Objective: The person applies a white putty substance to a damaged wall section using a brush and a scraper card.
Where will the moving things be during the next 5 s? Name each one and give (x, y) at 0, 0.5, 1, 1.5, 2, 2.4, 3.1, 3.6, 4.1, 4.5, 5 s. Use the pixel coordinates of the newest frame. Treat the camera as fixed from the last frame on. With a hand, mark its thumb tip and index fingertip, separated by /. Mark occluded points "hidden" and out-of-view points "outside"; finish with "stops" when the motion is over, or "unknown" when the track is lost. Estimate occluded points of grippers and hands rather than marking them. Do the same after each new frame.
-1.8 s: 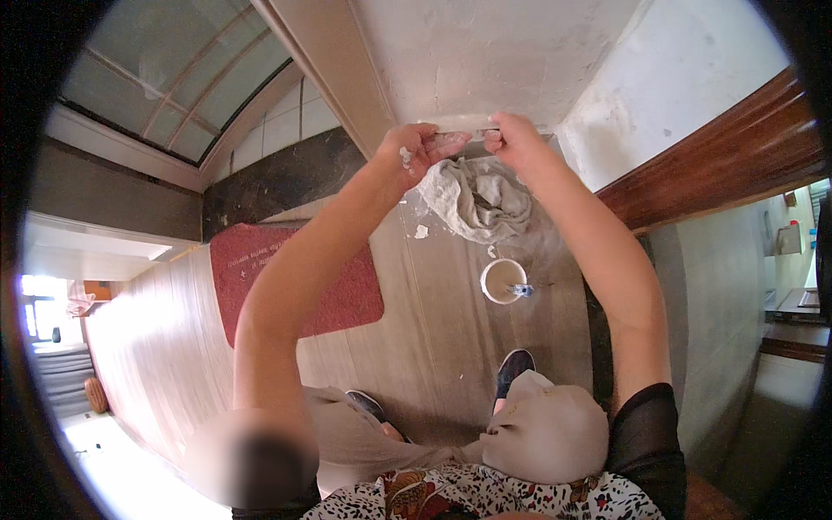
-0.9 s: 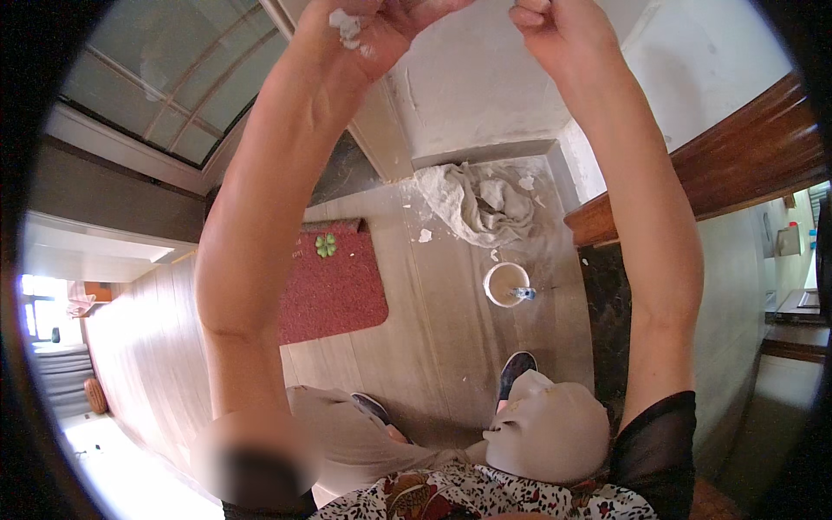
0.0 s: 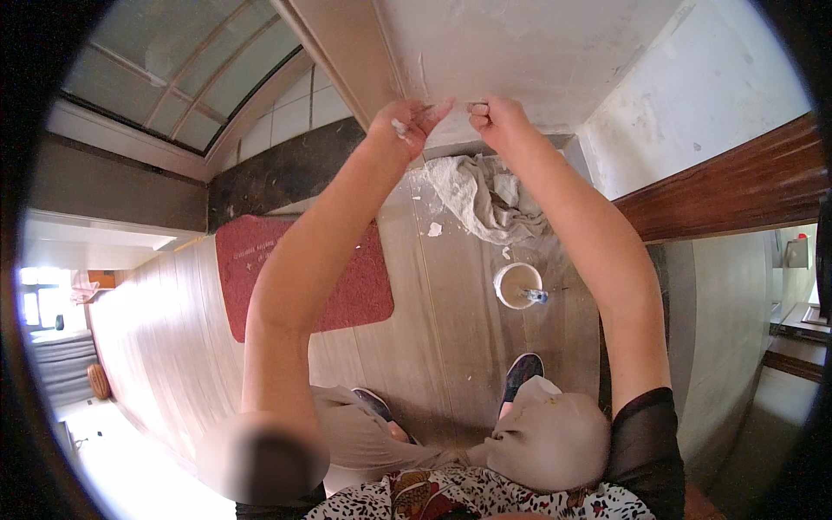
white rectangular scraper card: (449, 105) (447, 7) (470, 119) (449, 79) (477, 133) (500, 185) (474, 227) (476, 224) (484, 222) stops
blue-handled putty brush: (533, 295) (533, 295) (533, 295) (533, 295) (533, 295) (533, 295) (532, 279) (541, 286) (532, 258) (485, 241) (502, 234)
left hand: (414, 95)/(421, 96) (381, 1)/(395, 2) (433, 124)/(445, 128) (403, 77)/(413, 78) outside (471, 188)/(482, 194) (456, 230)/(460, 234) (458, 237)/(467, 233) (462, 234)/(472, 230) (468, 236)/(474, 232) (464, 228)/(474, 225)
right hand: (481, 94)/(480, 92) (501, 6)/(507, 3) (511, 107)/(505, 116) (474, 79)/(470, 70) outside/(530, 6) (552, 219)/(553, 229) (540, 295)/(538, 284) (560, 295)/(560, 290) (556, 279)/(557, 268) (508, 256)/(517, 257) (522, 252)/(529, 253)

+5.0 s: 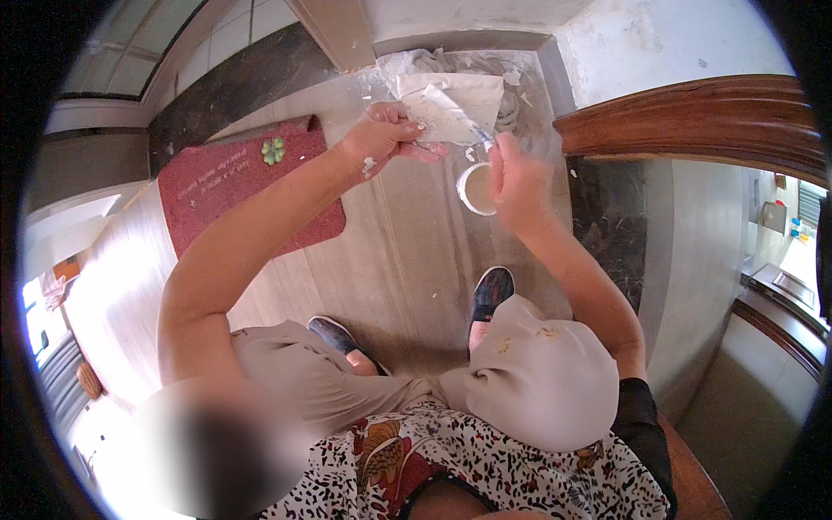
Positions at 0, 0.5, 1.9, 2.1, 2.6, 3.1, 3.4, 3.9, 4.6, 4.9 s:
white rectangular scraper card: (450, 108) (443, 101) (443, 90) (442, 91) (447, 99) (449, 114) (448, 119) (447, 110) (443, 106) (439, 106)
blue-handled putty brush: (471, 125) (488, 134) (475, 136) (486, 130) (457, 108) (458, 74) (488, 76) (484, 67) (511, 73) (519, 82)
left hand: (424, 121)/(435, 118) (420, 119)/(430, 117) (419, 108)/(425, 109) (416, 109)/(425, 108) (420, 113)/(429, 111) (417, 115)/(424, 115) (416, 116)/(423, 118) (411, 117)/(420, 114) (403, 113)/(413, 112) (401, 111)/(410, 113)
right hand: (494, 149)/(502, 150) (505, 146)/(498, 163) (496, 151)/(486, 170) (505, 148)/(494, 166) (482, 118)/(492, 126) (481, 57)/(502, 73) (499, 56)/(525, 70) (495, 51)/(528, 63) (520, 57)/(550, 62) (530, 69)/(559, 69)

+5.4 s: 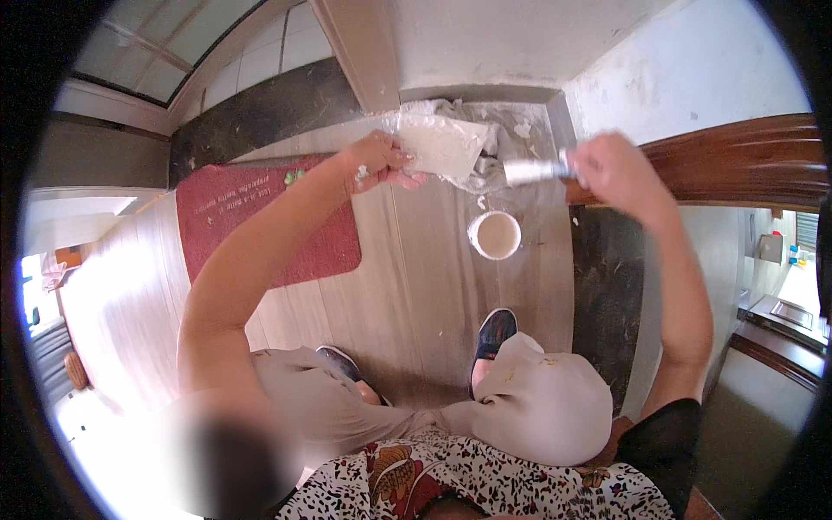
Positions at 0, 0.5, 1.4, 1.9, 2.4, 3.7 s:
white rectangular scraper card: (443, 148) (439, 137) (441, 91) (440, 88) (438, 67) (442, 87)
blue-handled putty brush: (555, 168) (507, 244) (492, 224) stops
left hand: (414, 153)/(423, 152) (416, 145)/(424, 145) (424, 93)/(433, 93) (425, 85)/(433, 88) (410, 57)/(420, 56) (423, 83)/(434, 86)
right hand: (574, 160)/(587, 171) (518, 230)/(527, 225) (468, 88)/(463, 91) (467, 82)/(464, 81) (465, 56)/(463, 52) (465, 82)/(460, 81)

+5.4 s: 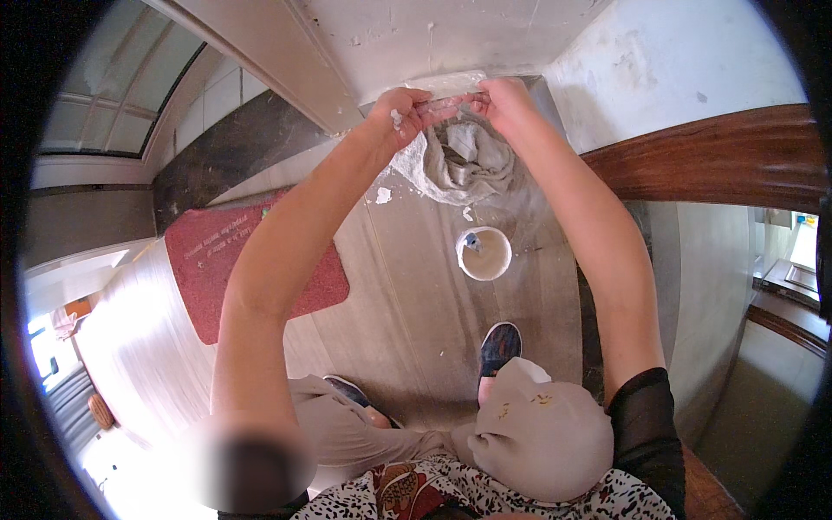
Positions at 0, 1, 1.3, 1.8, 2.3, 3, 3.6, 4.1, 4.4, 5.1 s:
white rectangular scraper card: (447, 88) (479, 71) (495, 63) (493, 79) (491, 39) (503, 60) (449, 67) (480, 23) (533, 17) (419, 97)
left hand: (427, 88)/(442, 91) outside (471, 71)/(478, 79) (473, 76)/(484, 81) (453, 26)/(468, 26) (477, 84)/(485, 86) (424, 57)/(437, 62) (438, 18)/(451, 13) outside/(480, 3) (393, 111)/(403, 110)
right hand: (479, 78)/(474, 76) outside (542, 64)/(532, 64) (522, 69)/(516, 70) (522, 26)/(511, 24) (552, 74)/(543, 80) (483, 51)/(476, 51) (520, 11)/(506, 13) (579, 3)/(554, 6) (452, 88)/(442, 100)

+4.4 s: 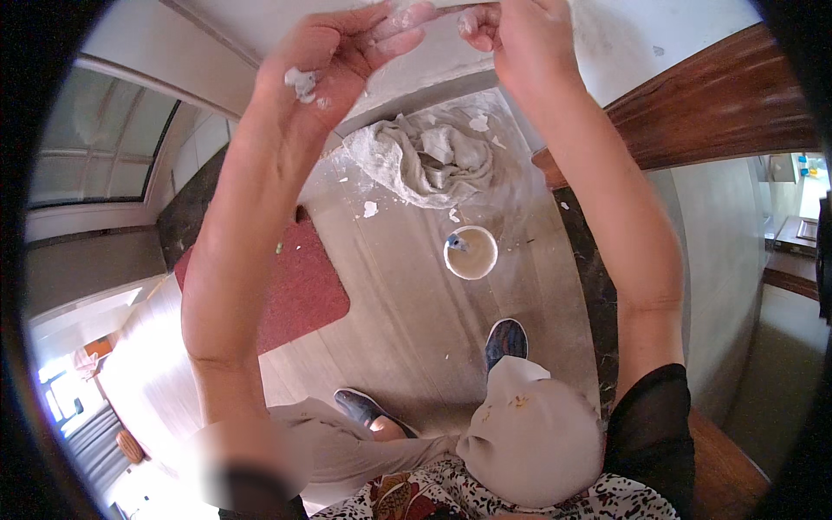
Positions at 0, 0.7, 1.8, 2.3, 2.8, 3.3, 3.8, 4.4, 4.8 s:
white rectangular scraper card: (449, 10) (379, 111) hidden (420, 106) (417, 91) (384, 47) outside (463, 78) (465, 63)
left hand: (377, 8)/(397, 11) (357, 129)/(368, 126) (248, 45)/(274, 34) (395, 120)/(410, 120) (391, 94)/(405, 94) (355, 48)/(367, 44) (422, 5)/(437, 4) (447, 85)/(459, 86) (445, 64)/(456, 65)
right hand: outside (409, 96)/(402, 110) outside (441, 98)/(434, 105) (430, 77)/(428, 80) (411, 28)/(407, 32) outside (490, 71)/(484, 77) (489, 51)/(482, 59)

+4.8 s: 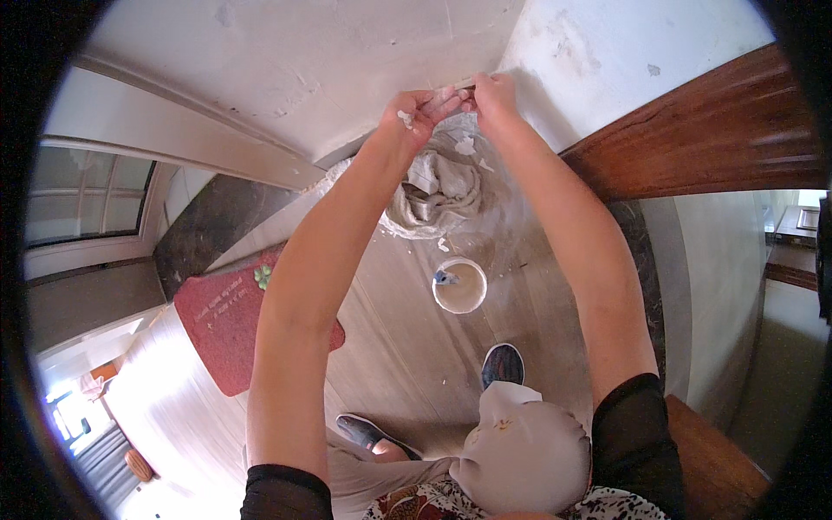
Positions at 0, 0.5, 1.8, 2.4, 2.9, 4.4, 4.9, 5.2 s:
white rectangular scraper card: (451, 87) (428, 43) (387, 249) (425, 271) (438, 263) (399, 255) (409, 288) (415, 311)
blue-handled putty brush: (446, 278) (446, 278) hidden hidden hidden (497, 282) (493, 260) (472, 245)
left hand: (430, 90)/(441, 90) (391, 42)/(404, 38) (366, 264)/(375, 263) (407, 297)/(419, 286) (422, 284)/(438, 278) (371, 260)/(380, 252) (374, 276)/(390, 272) (375, 294)/(392, 292)
right hand: (475, 72)/(468, 81) (460, 21)/(453, 24) (447, 278)/(444, 266) (469, 287)/(464, 279) (470, 287)/(469, 282) (522, 282)/(518, 287) (530, 266)/(518, 257) (513, 248)/(501, 232)

